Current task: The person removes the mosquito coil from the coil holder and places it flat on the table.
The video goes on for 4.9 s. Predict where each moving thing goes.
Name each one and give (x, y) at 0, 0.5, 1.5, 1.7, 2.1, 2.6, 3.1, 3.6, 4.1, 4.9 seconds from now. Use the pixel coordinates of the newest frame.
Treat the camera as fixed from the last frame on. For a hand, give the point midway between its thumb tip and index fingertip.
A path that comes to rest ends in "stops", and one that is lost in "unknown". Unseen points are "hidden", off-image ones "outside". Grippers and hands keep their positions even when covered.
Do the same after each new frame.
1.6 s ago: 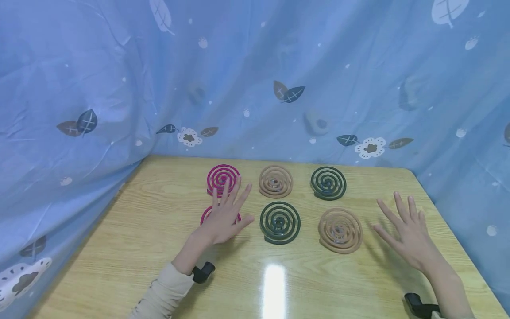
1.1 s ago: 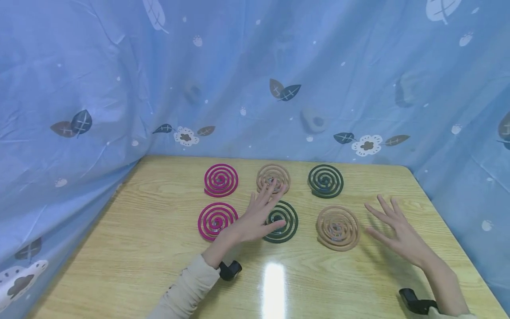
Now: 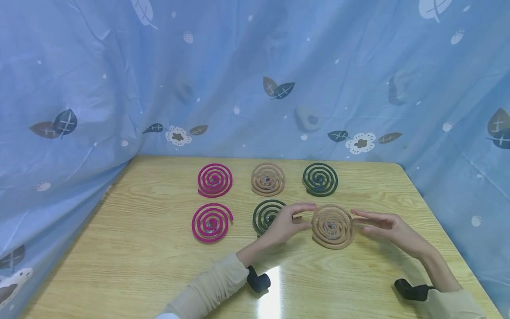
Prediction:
tan mosquito coil: (332, 227) (332, 227) (332, 227) (332, 227) (334, 227) (336, 226) (338, 225) (340, 228) (349, 235) (355, 243)
left hand: (317, 218) (318, 224) (318, 222) (319, 221) (320, 221) (321, 220) (321, 220) (325, 225) (333, 233) (341, 238)
right hand: (364, 221) (364, 225) (353, 226) (353, 226) (355, 226) (358, 225) (362, 227) (364, 230) (373, 237) (381, 243)

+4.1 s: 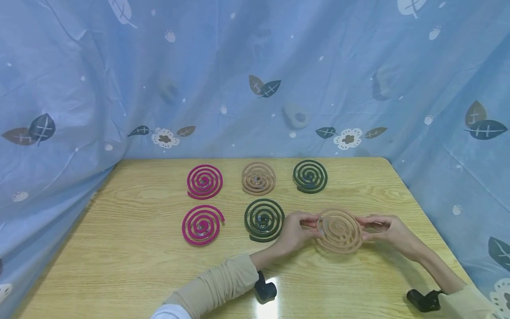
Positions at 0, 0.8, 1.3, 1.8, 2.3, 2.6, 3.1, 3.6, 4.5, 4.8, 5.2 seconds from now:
tan mosquito coil: (339, 230) (346, 238) (352, 241) (358, 242) (362, 242) stops
left hand: (324, 228) (332, 234) (336, 238) (342, 239) stops
right hand: (363, 230) (370, 236) (375, 240) (382, 242) stops

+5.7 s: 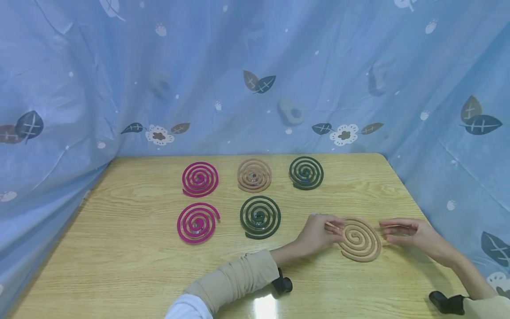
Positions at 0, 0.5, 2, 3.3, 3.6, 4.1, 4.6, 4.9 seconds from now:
left hand: (348, 233) (337, 205) (301, 166) (297, 170) (298, 172) (299, 172) (302, 173) (304, 175)
right hand: (388, 232) (384, 221) (337, 177) (328, 174) (327, 173) (328, 175) (332, 176) (335, 177)

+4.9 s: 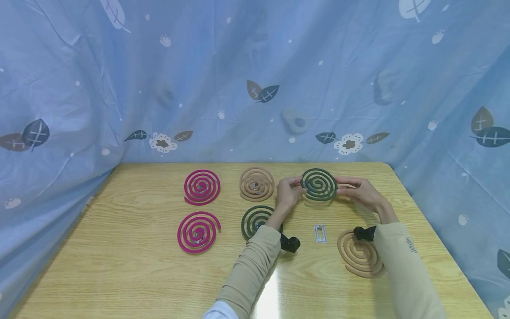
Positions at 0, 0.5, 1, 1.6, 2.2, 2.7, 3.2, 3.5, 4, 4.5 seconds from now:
dark green mosquito coil: (319, 184) (323, 186) (330, 188) (336, 193) (341, 194) stops
left hand: (307, 184) (310, 185) (317, 187) (323, 191) (329, 193) stops
right hand: (339, 186) (342, 188) (348, 192) (357, 195) (362, 198) stops

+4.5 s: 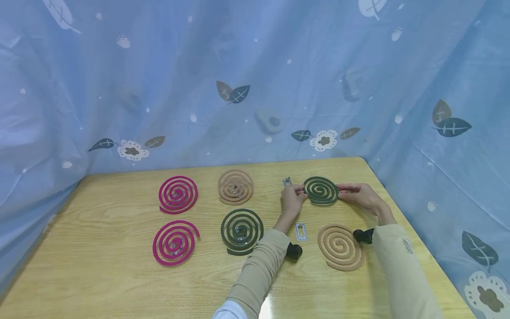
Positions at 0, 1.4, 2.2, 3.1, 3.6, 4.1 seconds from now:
left hand: (309, 191) (308, 190) (307, 189) (307, 189) (317, 187) (317, 214)
right hand: (341, 192) (340, 192) (340, 193) (340, 191) (339, 190) (328, 210)

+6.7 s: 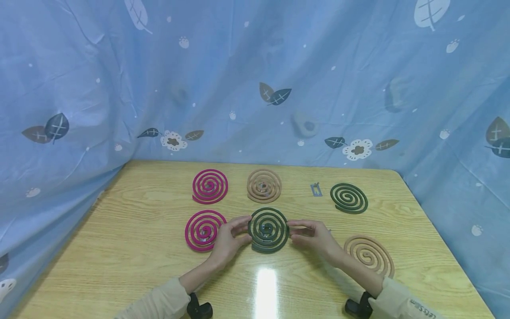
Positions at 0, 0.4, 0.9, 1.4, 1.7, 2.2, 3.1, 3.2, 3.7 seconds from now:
dark green mosquito coil: (268, 229) (268, 230) (268, 229) (268, 228) (269, 229) (269, 230) (273, 234) (274, 235) (278, 236)
left hand: (253, 229) (253, 229) (252, 229) (252, 228) (252, 229) (253, 231) (257, 237) (258, 238) (263, 239)
right hand: (291, 233) (291, 233) (291, 233) (291, 230) (290, 231) (290, 232) (295, 238) (297, 238) (302, 238)

